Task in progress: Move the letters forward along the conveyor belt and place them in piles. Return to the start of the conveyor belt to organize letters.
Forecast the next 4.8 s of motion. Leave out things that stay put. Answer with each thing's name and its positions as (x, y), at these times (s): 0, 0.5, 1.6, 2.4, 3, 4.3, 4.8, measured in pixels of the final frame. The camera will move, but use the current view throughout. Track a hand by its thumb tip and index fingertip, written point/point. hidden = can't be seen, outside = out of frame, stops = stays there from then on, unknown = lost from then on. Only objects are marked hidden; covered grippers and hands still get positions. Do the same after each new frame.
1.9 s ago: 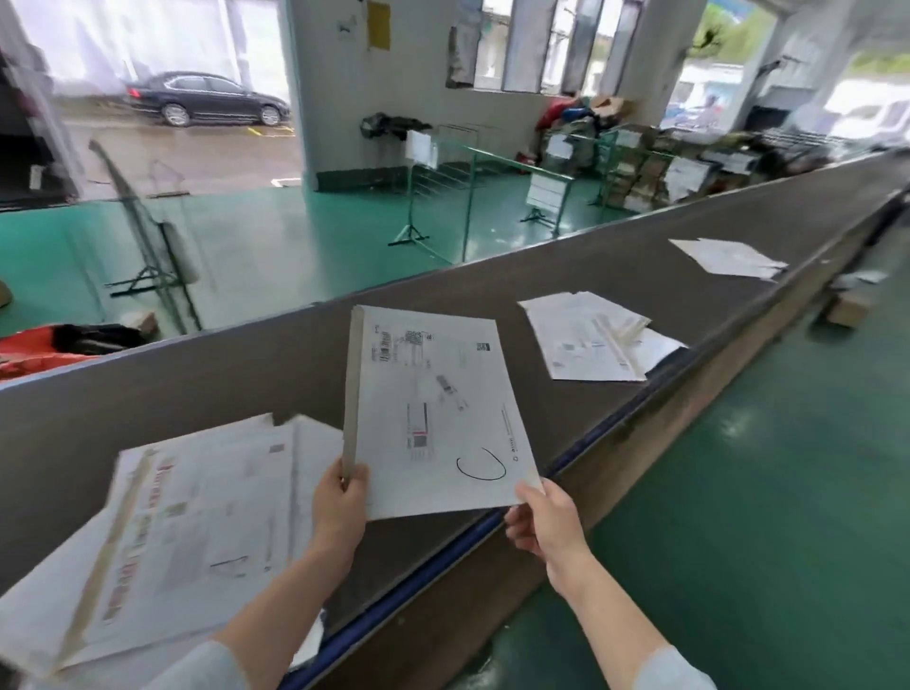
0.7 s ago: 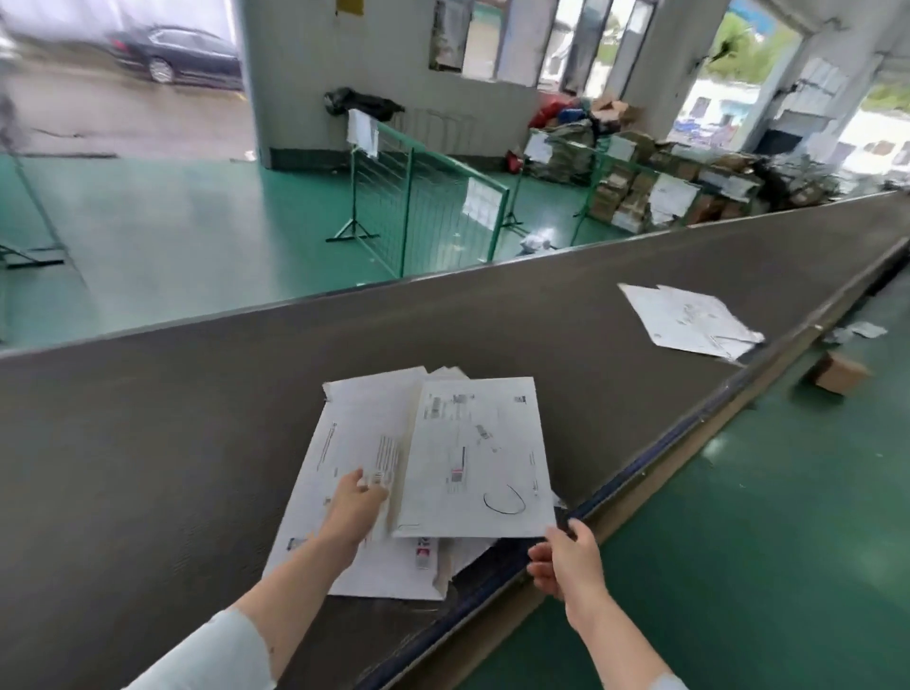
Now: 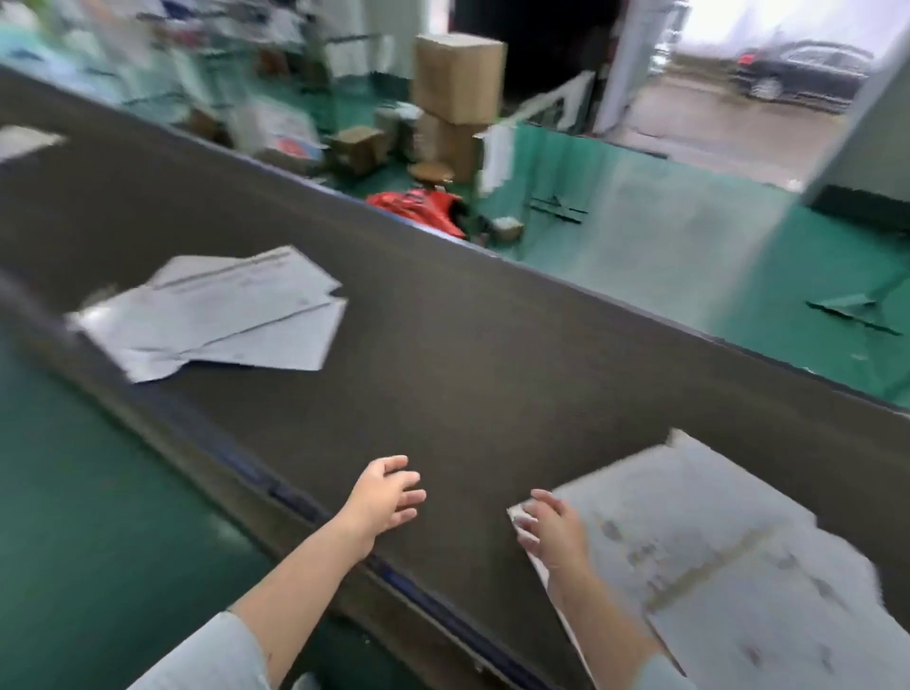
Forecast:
left hand: (414, 477)/(408, 463) outside outside outside outside outside outside
right hand: (528, 514)/(527, 501) (124, 443)/(123, 436) outside outside outside outside outside

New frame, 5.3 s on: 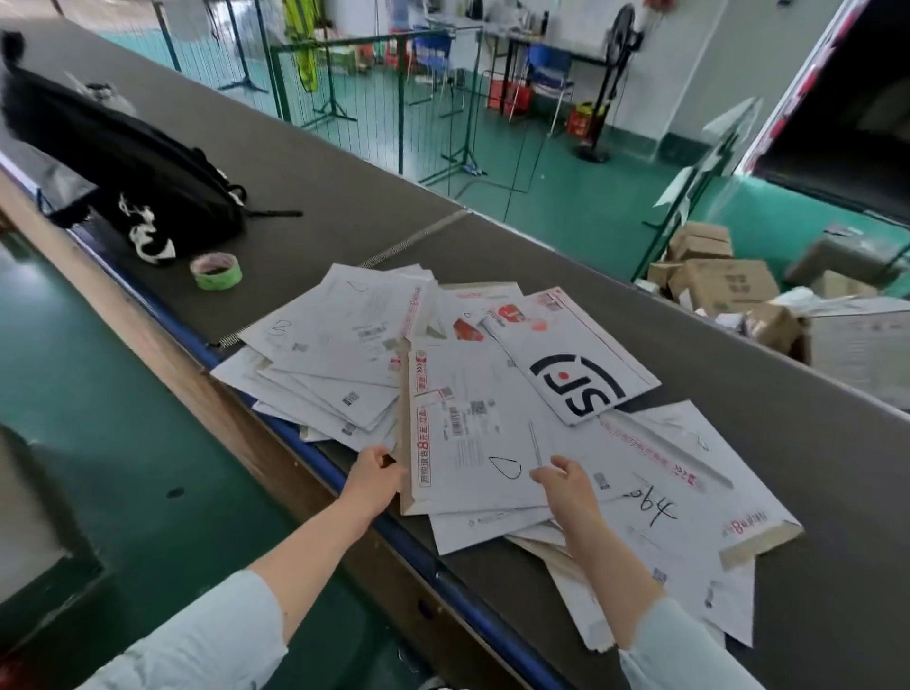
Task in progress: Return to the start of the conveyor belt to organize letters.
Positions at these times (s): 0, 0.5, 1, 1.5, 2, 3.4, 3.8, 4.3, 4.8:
red-printed envelope marked D: (479, 425) (480, 426) (438, 369) (367, 337) (361, 337) (365, 348) (393, 393) (378, 370) (403, 362)
stack of white envelopes: (338, 339) (338, 339) (338, 339) (338, 339) (349, 357) (354, 348) (354, 315) (369, 333) (380, 355)
left hand: (405, 468)/(386, 451) (425, 450)/(432, 453) (379, 354)/(383, 347) (298, 329)/(301, 335) (287, 315)/(276, 307) (287, 331)/(288, 332) (265, 318)/(277, 324) (316, 304)/(318, 286) (318, 298)/(320, 298)
right hand: (534, 473)/(549, 460) (537, 458)/(558, 449) (482, 421)/(491, 421) (406, 361)/(410, 359) (393, 354)/(429, 356) (400, 346)/(410, 331) (439, 342)/(430, 330) (425, 337)/(424, 327) (459, 341)/(457, 332)

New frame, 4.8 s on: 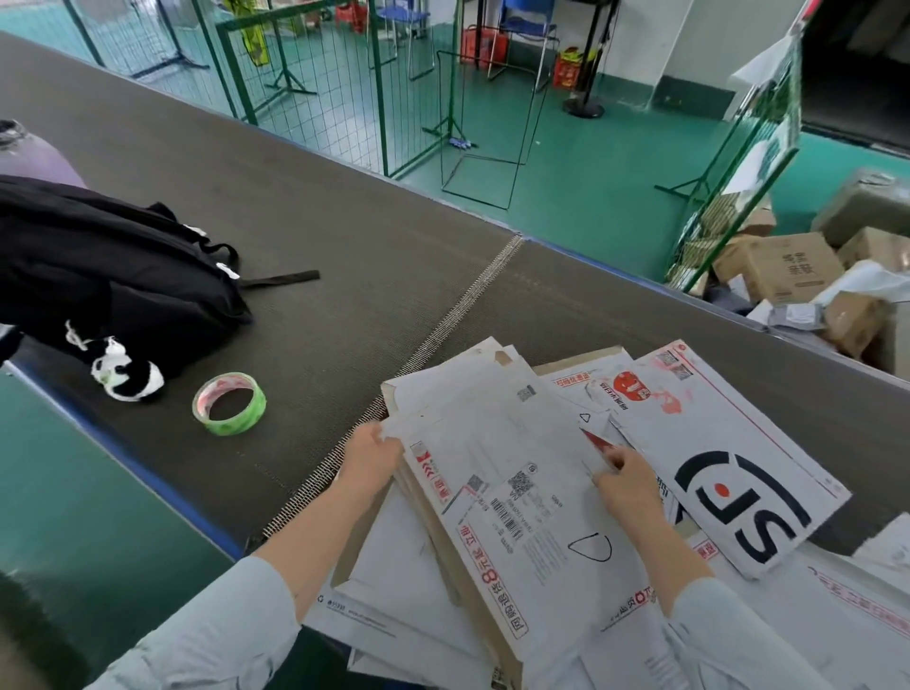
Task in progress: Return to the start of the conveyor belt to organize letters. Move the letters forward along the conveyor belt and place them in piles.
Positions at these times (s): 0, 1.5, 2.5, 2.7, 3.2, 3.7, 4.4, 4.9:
red-printed envelope marked D: (519, 505) (455, 550) (436, 553) (486, 528) (848, 555) outside outside outside
stack of white envelopes: (491, 505) (440, 646) (432, 669) (504, 673) outside outside hidden hidden
left hand: (395, 444)/(397, 440) (381, 507)/(392, 502) (382, 511)/(378, 494) (405, 483)/(392, 452) (726, 495)/(724, 470) (845, 653)/(845, 615) outside outside
right hand: (604, 481)/(597, 465) (522, 548)/(534, 539) (525, 570)/(531, 529) (560, 536)/(565, 492) outside outside outside unknown

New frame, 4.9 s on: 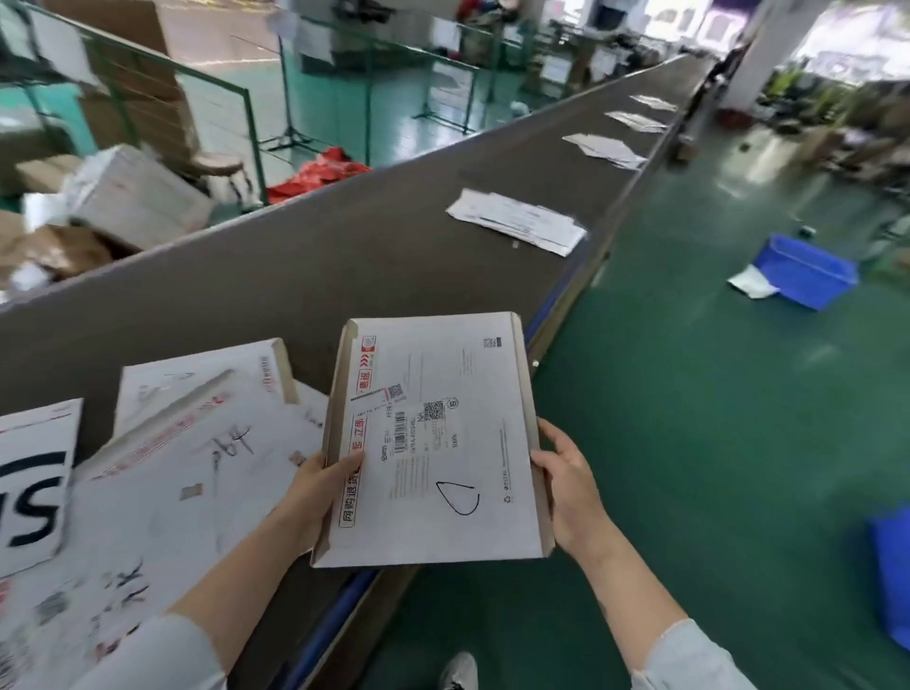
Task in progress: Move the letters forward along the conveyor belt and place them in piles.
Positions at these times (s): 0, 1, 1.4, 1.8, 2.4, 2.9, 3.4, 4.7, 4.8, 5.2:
red-printed envelope marked D: (434, 441) (703, 272) (720, 193) (721, 178) (731, 132) (715, 111) (730, 106) (743, 99) (742, 98) (743, 88)
red-printed envelope marked D: hidden hidden (643, 277) (661, 236) (683, 184) (678, 157) (693, 146) (715, 128) (714, 127) (717, 117)
stack of white envelopes: (434, 441) (643, 307) (666, 249) (679, 221) (694, 171) (687, 144) (702, 134) (722, 120) (721, 119) (722, 108)
left hand: (364, 456)/(366, 450) (608, 307)/(601, 303) (634, 244)/(629, 243) (656, 222)/(656, 216) (673, 180)/(674, 174) (668, 153)/(669, 146) (687, 141)/(686, 139) (710, 124)/(709, 122) (709, 123)/(708, 121) (712, 114)/(711, 110)
right hand: (526, 449)/(520, 419) (698, 343)/(690, 338) (721, 263)/(715, 261) (724, 243)/(719, 241) (730, 183)/(727, 179) (719, 153)/(716, 152) (727, 144)/(726, 142) (742, 130)/(740, 132) (740, 129)/(738, 129) (740, 115)/(738, 115)

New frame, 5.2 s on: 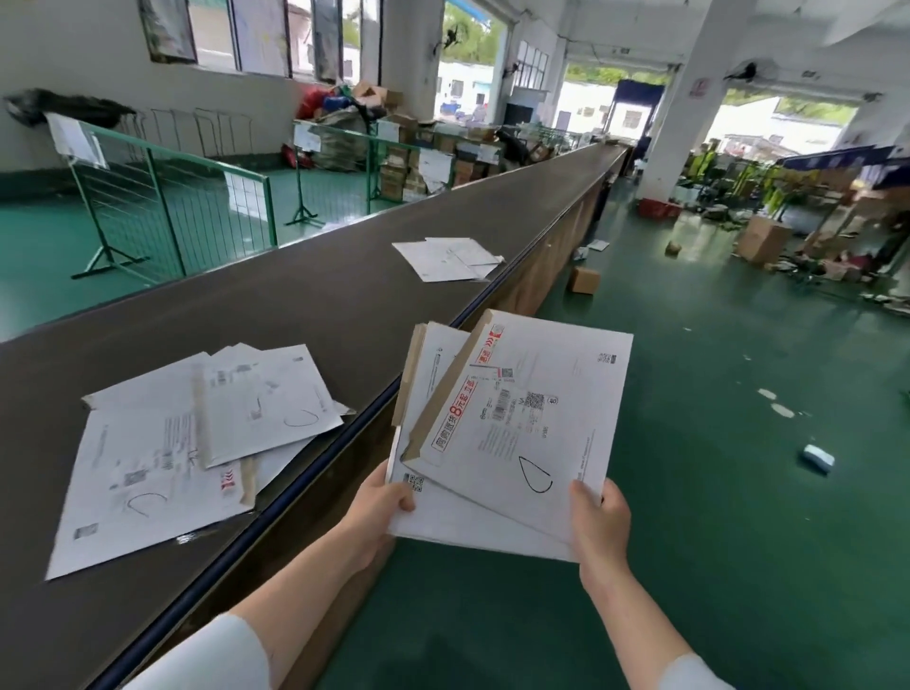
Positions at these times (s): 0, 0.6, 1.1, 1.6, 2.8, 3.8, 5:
red-printed envelope marked D: (520, 421) (546, 314) (504, 267) (474, 225) (485, 249) stops
red-printed envelope marked D: (444, 518) (499, 380) (471, 316) (433, 263) (411, 289) (424, 251) (448, 251)
stack of white envelopes: (475, 455) (521, 325) (489, 268) (452, 233) (428, 267) (429, 284) (433, 290)
left hand: (413, 506)/(422, 465) (486, 347)/(489, 333) (470, 284)/(468, 276) (448, 251)/(434, 243) (441, 283)/(426, 283) (439, 306)/(435, 309) (445, 320)/(444, 324)
right hand: (577, 490)/(568, 484) (579, 342)/(573, 338) (535, 285)/(529, 283) (498, 238)/(493, 233) (453, 270)/(444, 265) (457, 248)/(454, 249) (459, 282)/(451, 279)

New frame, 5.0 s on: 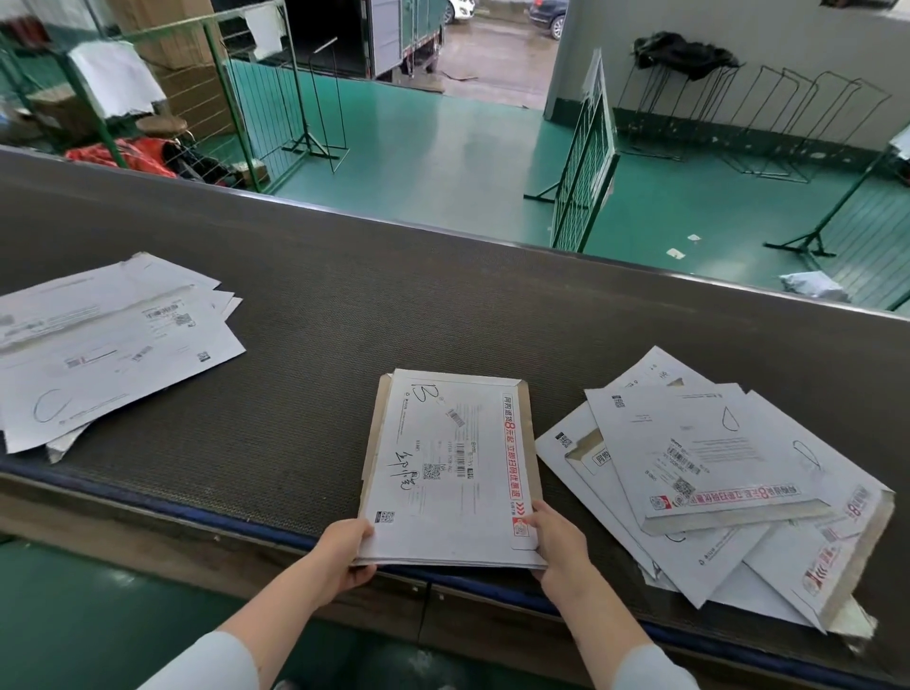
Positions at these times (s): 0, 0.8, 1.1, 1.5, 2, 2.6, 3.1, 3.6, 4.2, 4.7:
red-printed envelope marked B: (452, 469) (455, 445) (439, 423) (297, 367) outside outside outside outside outside outside
stack of white envelopes: (448, 472) (439, 466) (418, 454) (288, 403) outside outside outside outside outside outside
left hand: (370, 534)/(375, 536) (369, 534)/(380, 518) (353, 514)/(359, 486) (219, 502)/(240, 460) outside outside outside outside outside outside
right hand: (518, 524)/(520, 498) (509, 487)/(511, 485) (494, 471)/(497, 476) (370, 412)/(372, 411) outside outside outside outside outside outside

